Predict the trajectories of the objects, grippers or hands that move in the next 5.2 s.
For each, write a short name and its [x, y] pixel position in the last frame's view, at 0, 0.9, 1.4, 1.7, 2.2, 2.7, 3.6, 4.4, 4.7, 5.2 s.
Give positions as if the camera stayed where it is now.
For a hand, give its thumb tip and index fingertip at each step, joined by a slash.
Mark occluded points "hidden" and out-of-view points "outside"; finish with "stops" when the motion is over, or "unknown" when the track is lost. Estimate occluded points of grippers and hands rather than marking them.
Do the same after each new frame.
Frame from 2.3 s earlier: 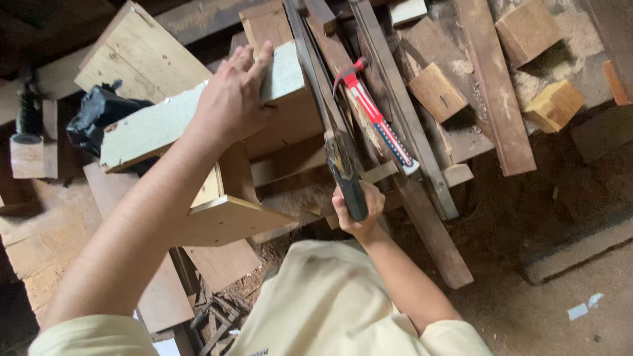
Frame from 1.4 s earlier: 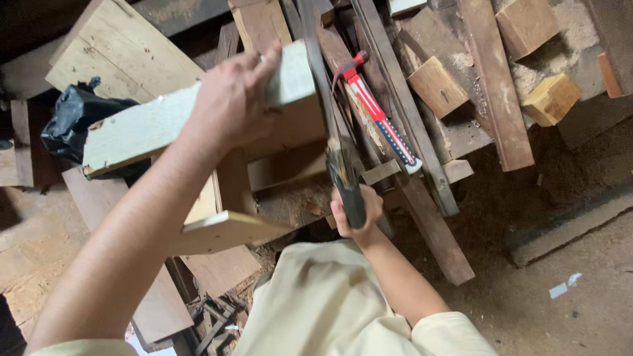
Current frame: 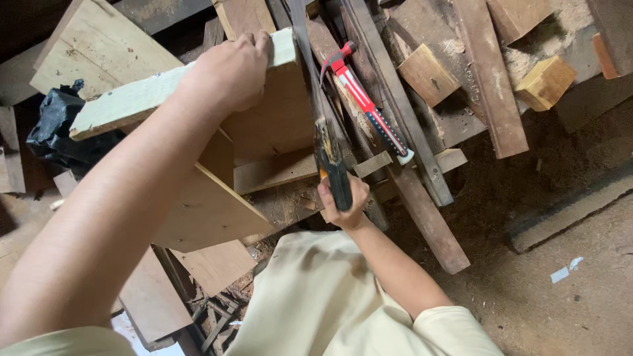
hand saw with black and orange handle: [319, 114] [313, 136] [313, 148] [304, 122] [298, 88] [322, 125] [393, 115] [291, 127] [259, 123] [162, 159]
wooden box-like plywood assembly: [213, 148] [214, 152] [213, 149] [210, 151] [214, 150] [216, 152] [220, 194] [127, 250] [127, 247] [112, 257]
left hand: [248, 68]/[258, 27] [236, 60]/[250, 32] [230, 56]/[245, 27] [227, 55]/[245, 28] [232, 70]/[249, 35] [237, 82]/[252, 35] [216, 134]/[228, 61] [29, 262]/outside [44, 260]/outside [34, 263]/outside
right hand: [323, 186]/[325, 185] [317, 211]/[320, 208] [321, 211]/[323, 208] [315, 190]/[318, 190] [307, 166]/[311, 165] [331, 197]/[332, 198] [400, 180]/[400, 180] [318, 183]/[334, 184] [287, 182]/[302, 178] [236, 177]/[247, 150]

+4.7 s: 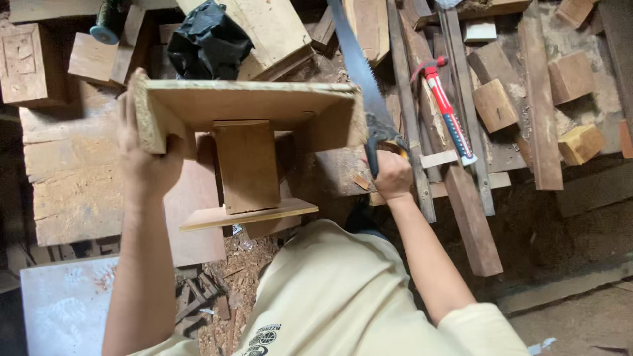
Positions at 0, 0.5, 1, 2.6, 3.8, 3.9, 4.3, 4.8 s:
hand saw with black and orange handle: [371, 99] [330, 83] [330, 83] [330, 83] hidden hidden hidden hidden
wooden box-like plywood assembly: [245, 148] [239, 148] [239, 148] [297, 110] [312, 116] [319, 111] [334, 116] [331, 114]
long plywood board: [190, 193] [190, 193] [190, 193] [190, 193] [190, 193] [190, 193] [190, 193] [197, 171]
left hand: [174, 130]/[146, 84] [174, 126]/[143, 90] [180, 156]/[126, 105] outside [246, 228]/[237, 221] [260, 250]/[249, 246] [257, 247]/[255, 244] [220, 238]/[181, 221]
right hand: [364, 157]/[375, 159] [373, 120]/[382, 105] [340, 97]/[341, 91] [394, 142]/[392, 145] [359, 171]/[360, 165] [345, 181]/[347, 161] [330, 179]/[334, 167] [330, 177]/[334, 169]

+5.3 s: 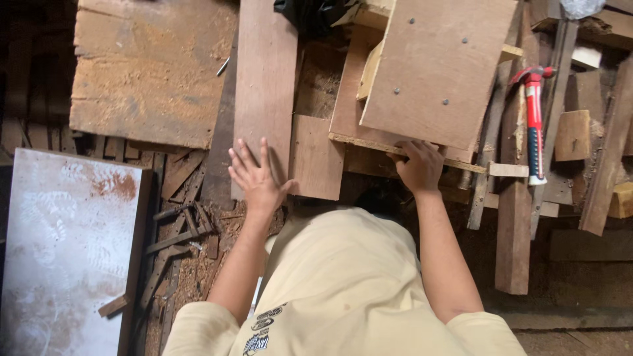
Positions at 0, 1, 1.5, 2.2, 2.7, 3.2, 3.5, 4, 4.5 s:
wooden box-like plywood assembly: [427, 84] [419, 90] [417, 94] [419, 96] [409, 96] [413, 94] [415, 92] [414, 98] [403, 95]
small plywood piece with nails: [316, 158] [316, 158] [332, 169] [296, 146] [236, 80] [234, 76] [227, 63] stops
long plywood board: [265, 94] [238, 96] stops
left hand: [298, 184]/[259, 135] [292, 206]/[285, 200] [306, 195]/[302, 194] [281, 194]/[276, 186] [216, 113]/[207, 113] [253, 133]/[230, 109] [242, 122]/[227, 101] [347, 177]/[345, 153] [350, 177]/[350, 149]
right hand: [390, 152]/[400, 147] [391, 158]/[399, 149] [400, 160]/[393, 148] [382, 167]/[388, 157] [380, 165]/[388, 161] [380, 166]/[388, 160] [381, 168]/[390, 164] [395, 170]/[392, 162] [408, 179]/[424, 154]

